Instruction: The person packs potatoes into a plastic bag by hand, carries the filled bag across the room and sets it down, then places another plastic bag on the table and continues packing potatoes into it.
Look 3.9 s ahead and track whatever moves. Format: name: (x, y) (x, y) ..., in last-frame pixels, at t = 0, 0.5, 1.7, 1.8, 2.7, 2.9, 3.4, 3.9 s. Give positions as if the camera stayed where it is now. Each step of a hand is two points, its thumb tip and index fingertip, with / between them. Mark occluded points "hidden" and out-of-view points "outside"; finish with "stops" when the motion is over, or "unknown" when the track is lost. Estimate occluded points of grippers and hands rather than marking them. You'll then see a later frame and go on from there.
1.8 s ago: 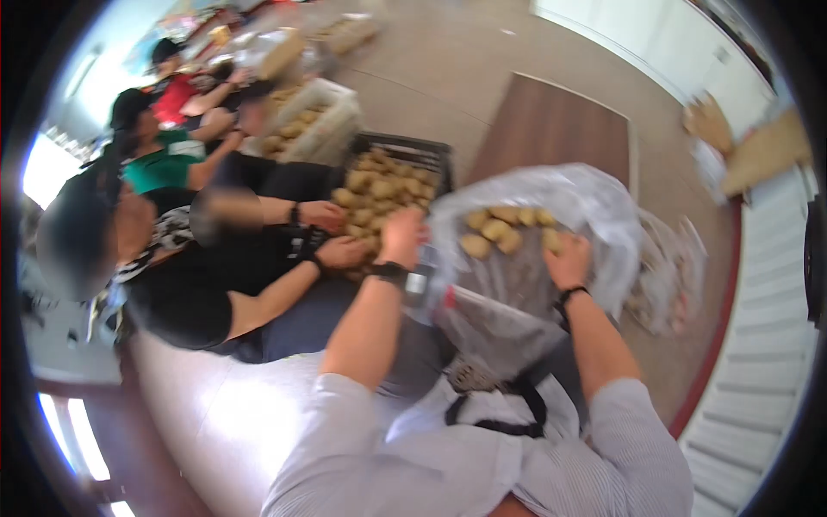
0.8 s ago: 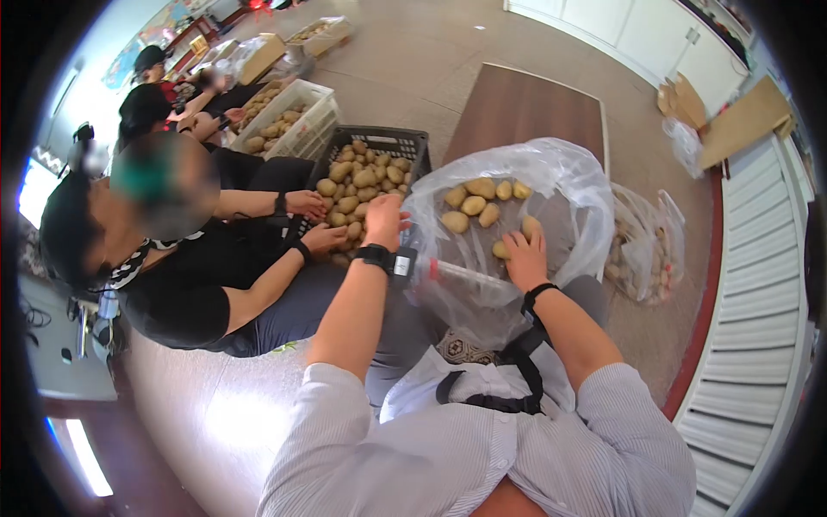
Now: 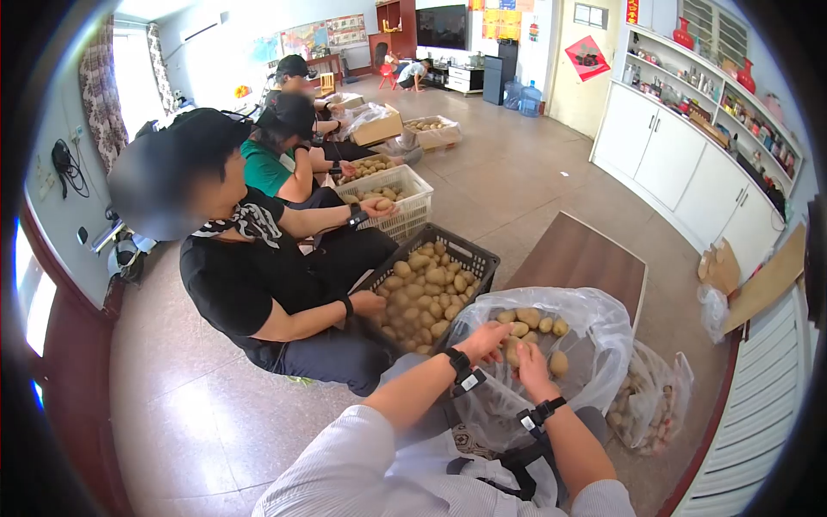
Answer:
oval yellow potato: (513, 352) (490, 323) hidden hidden hidden hidden hidden hidden
left hand: (512, 322)/(510, 330) (483, 308)/(492, 311) (515, 367)/(516, 371) (514, 367)/(514, 370) (506, 370)/(511, 375) (506, 374)/(507, 375) (502, 388)/(501, 378) (495, 373)/(493, 370)
right hand: (520, 342)/(517, 346) (541, 360)/(536, 361) (555, 384)/(567, 376) (550, 384)/(560, 375) (505, 377)/(513, 366) (535, 362)/(547, 349) (551, 368)/(558, 351) (543, 383)/(550, 365)

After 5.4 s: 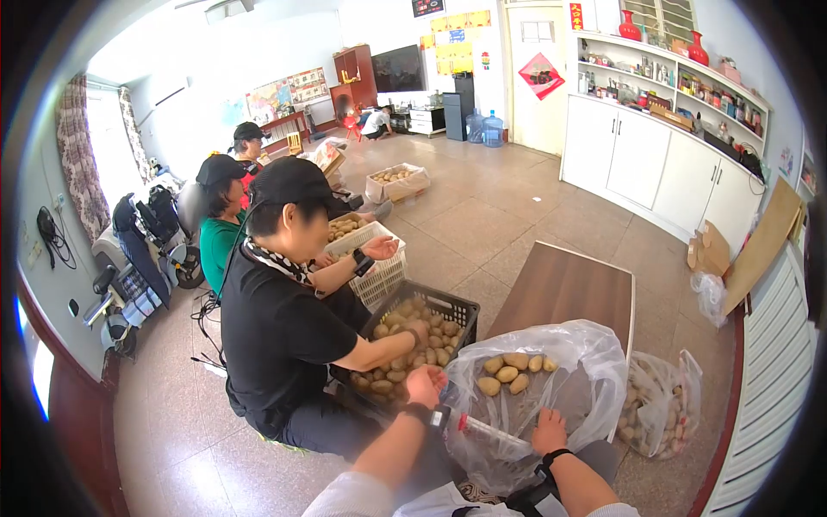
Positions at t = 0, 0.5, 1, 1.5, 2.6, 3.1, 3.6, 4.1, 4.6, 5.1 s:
oval yellow potato: hidden hidden (509, 421) (493, 413) (412, 368) hidden hidden hidden hidden hidden
oval yellow potato: (488, 385) (488, 385) (488, 385) (488, 385) (488, 385) (488, 385) (488, 385) (490, 382) (498, 390) (507, 397)
round yellow potato: (507, 375) (507, 375) (507, 375) (507, 375) (507, 375) (507, 375) (507, 371) (510, 372) (511, 373) (522, 382)
left hand: (425, 361)/(431, 365) (481, 396)/(484, 406) (493, 405)/(491, 411) (483, 392)/(493, 403) (408, 363)/(414, 363) (454, 383)/(465, 390) (488, 403)/(492, 411) (493, 409)/(492, 410) (494, 410)/(495, 412) (488, 415)/(488, 416)
right hand: (537, 428)/(544, 408) (536, 431)/(545, 409) (510, 411)/(507, 415) (506, 406)/(506, 412) (512, 440)/(519, 421) (514, 423)/(520, 402) (499, 395)/(499, 371) (492, 391)/(496, 373) (493, 393)/(491, 372) (501, 400)/(502, 381)

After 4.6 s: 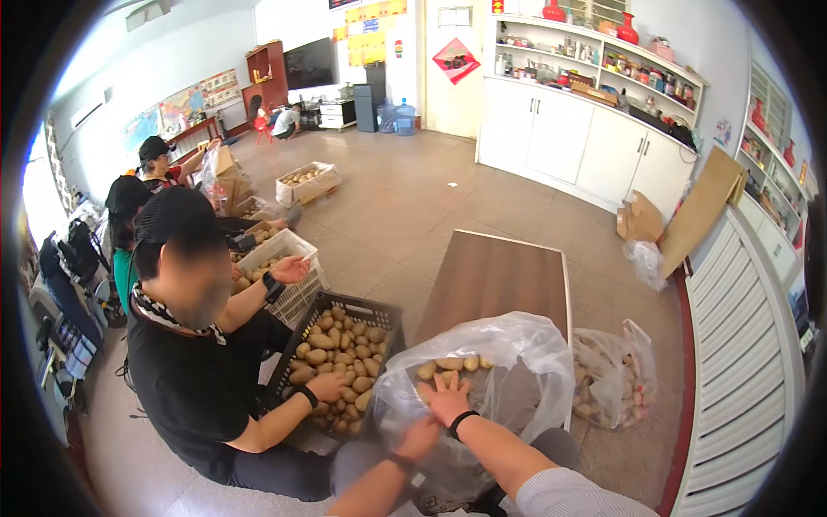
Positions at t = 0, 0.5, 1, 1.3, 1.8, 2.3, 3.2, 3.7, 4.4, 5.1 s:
oval yellow potato: (436, 398) (447, 404) (458, 410) (462, 416) hidden hidden (419, 414) (374, 392) hidden hidden
round yellow potato: (447, 377) (461, 386) (480, 396) (480, 402) stops
left hand: (437, 420)/(439, 421) (432, 423)/(432, 423) (433, 423)/(431, 425) (436, 425)/(435, 427) (436, 426)/(434, 429) (435, 425)/(431, 426) (413, 405)/(423, 407) (364, 383)/(379, 384) (337, 385)/(343, 383) (416, 407)/(424, 411)
right hand: (432, 402)/(424, 381) (441, 410)/(439, 389) (461, 421)/(459, 400) (465, 427)/(462, 405) (463, 426)/(457, 409) (461, 435)/(456, 418) (463, 420)/(469, 400) (481, 420)/(482, 399) (481, 420)/(480, 397) (475, 420)/(471, 401)

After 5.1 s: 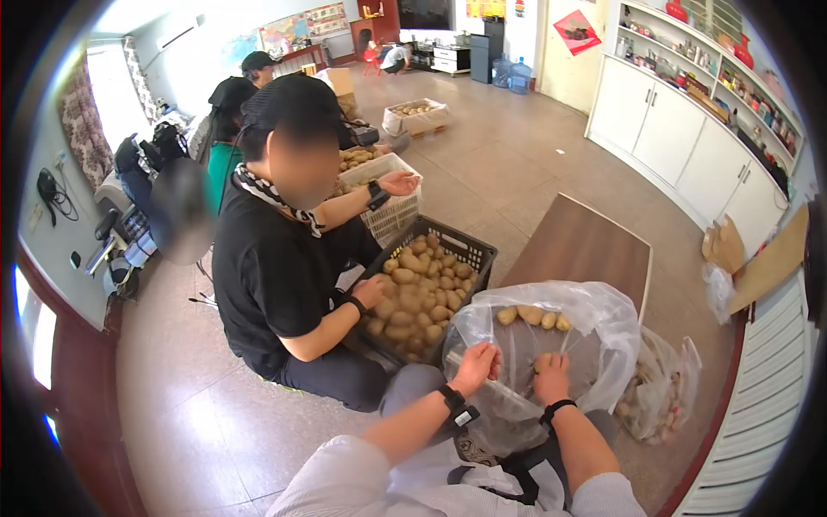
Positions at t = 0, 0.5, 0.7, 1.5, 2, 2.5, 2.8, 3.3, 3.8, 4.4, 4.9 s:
round yellow potato: (543, 362) (529, 363) (523, 363) (496, 364) (452, 318) (438, 315) (436, 315) (428, 314) hidden hidden hidden
elongated tan potato: (562, 371) (562, 371) (562, 371) (562, 371) hidden hidden hidden hidden hidden (499, 376) (502, 374)
left hand: (493, 344)/(499, 351) (498, 356)/(501, 361) (498, 359)/(499, 364) (495, 343)/(501, 354) (442, 306)/(455, 308) (428, 303)/(434, 303) (427, 303)/(428, 301) (419, 307)/(424, 308) (458, 311)/(461, 314) (509, 357)/(512, 366) (508, 352)/(510, 360)
right hand: (537, 377)/(540, 356) (535, 383)/(532, 368) (530, 383)/(533, 363) (526, 366)/(533, 354) (551, 381)/(558, 364) (556, 382)/(557, 369) (555, 382)/(555, 371) (551, 387)/(551, 374) (547, 385)/(550, 372) (518, 355)/(511, 370) (553, 332)/(563, 317)

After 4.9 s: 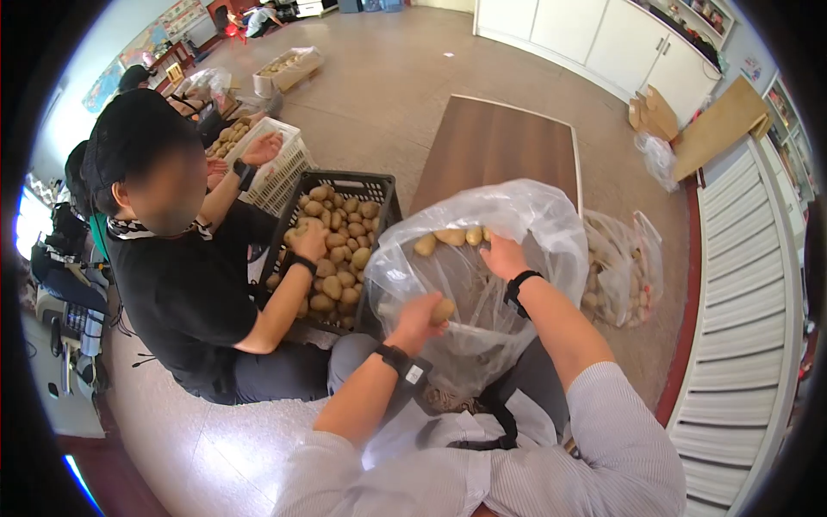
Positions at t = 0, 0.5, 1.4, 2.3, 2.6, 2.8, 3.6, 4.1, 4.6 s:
elongated tan potato: (442, 310) (443, 304) (352, 274) hidden hidden hidden hidden hidden hidden
small yellow potato: (474, 235) (475, 254) (477, 291) (473, 299) (476, 299) (474, 299) hidden hidden (447, 308)
small yellow-green potato: (488, 234) (493, 252) (500, 287) (496, 292) (498, 289) (495, 286) stops
left hand: (435, 291)/(441, 297) (438, 284)/(446, 292) (340, 264)/(351, 257) (370, 273)/(384, 272) (418, 294)/(430, 298) (425, 299)/(436, 304) (431, 302)/(441, 311) (439, 303)/(443, 308) (432, 298)/(438, 304)
right hand: (480, 250)/(488, 230) (468, 256)/(467, 233) (479, 310)/(471, 292) (477, 319)/(469, 300) (477, 317)/(469, 296) (476, 319)/(470, 298) (476, 310)/(476, 306) (476, 311)/(472, 304) (439, 320)/(443, 296)

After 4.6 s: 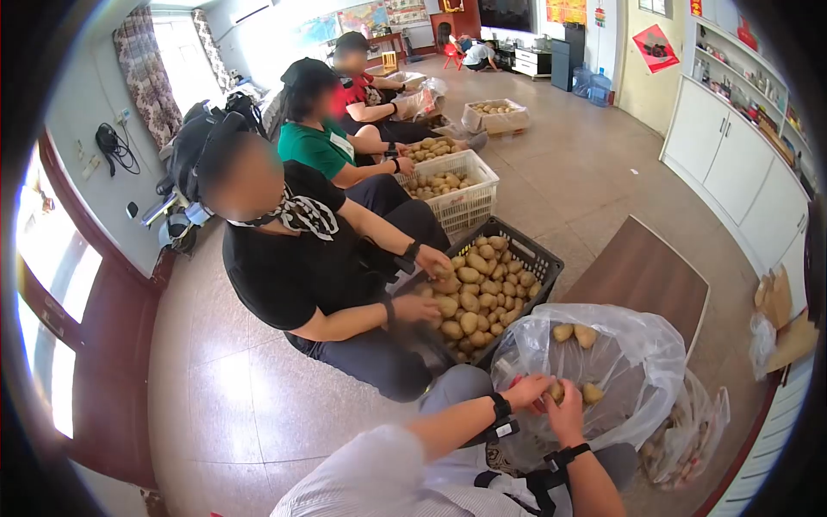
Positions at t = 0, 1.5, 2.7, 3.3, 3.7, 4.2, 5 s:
small yellow potato: (554, 390) (506, 345) hidden hidden hidden hidden hidden
small yellow-green potato: (592, 393) hidden (572, 394) (541, 387) (526, 358) (490, 325) hidden
left hand: (552, 375)/(550, 383) (502, 331)/(512, 331) (552, 378)/(551, 384) (545, 365)/(550, 373) (525, 338)/(533, 342) (491, 318)/(490, 318) (555, 384)/(555, 390)
right hand: (547, 395)/(561, 379) (581, 402)/(587, 383) (568, 397)/(580, 382) (557, 387)/(557, 385) (554, 418)/(569, 401) (556, 423)/(570, 402) (576, 352)/(589, 332)

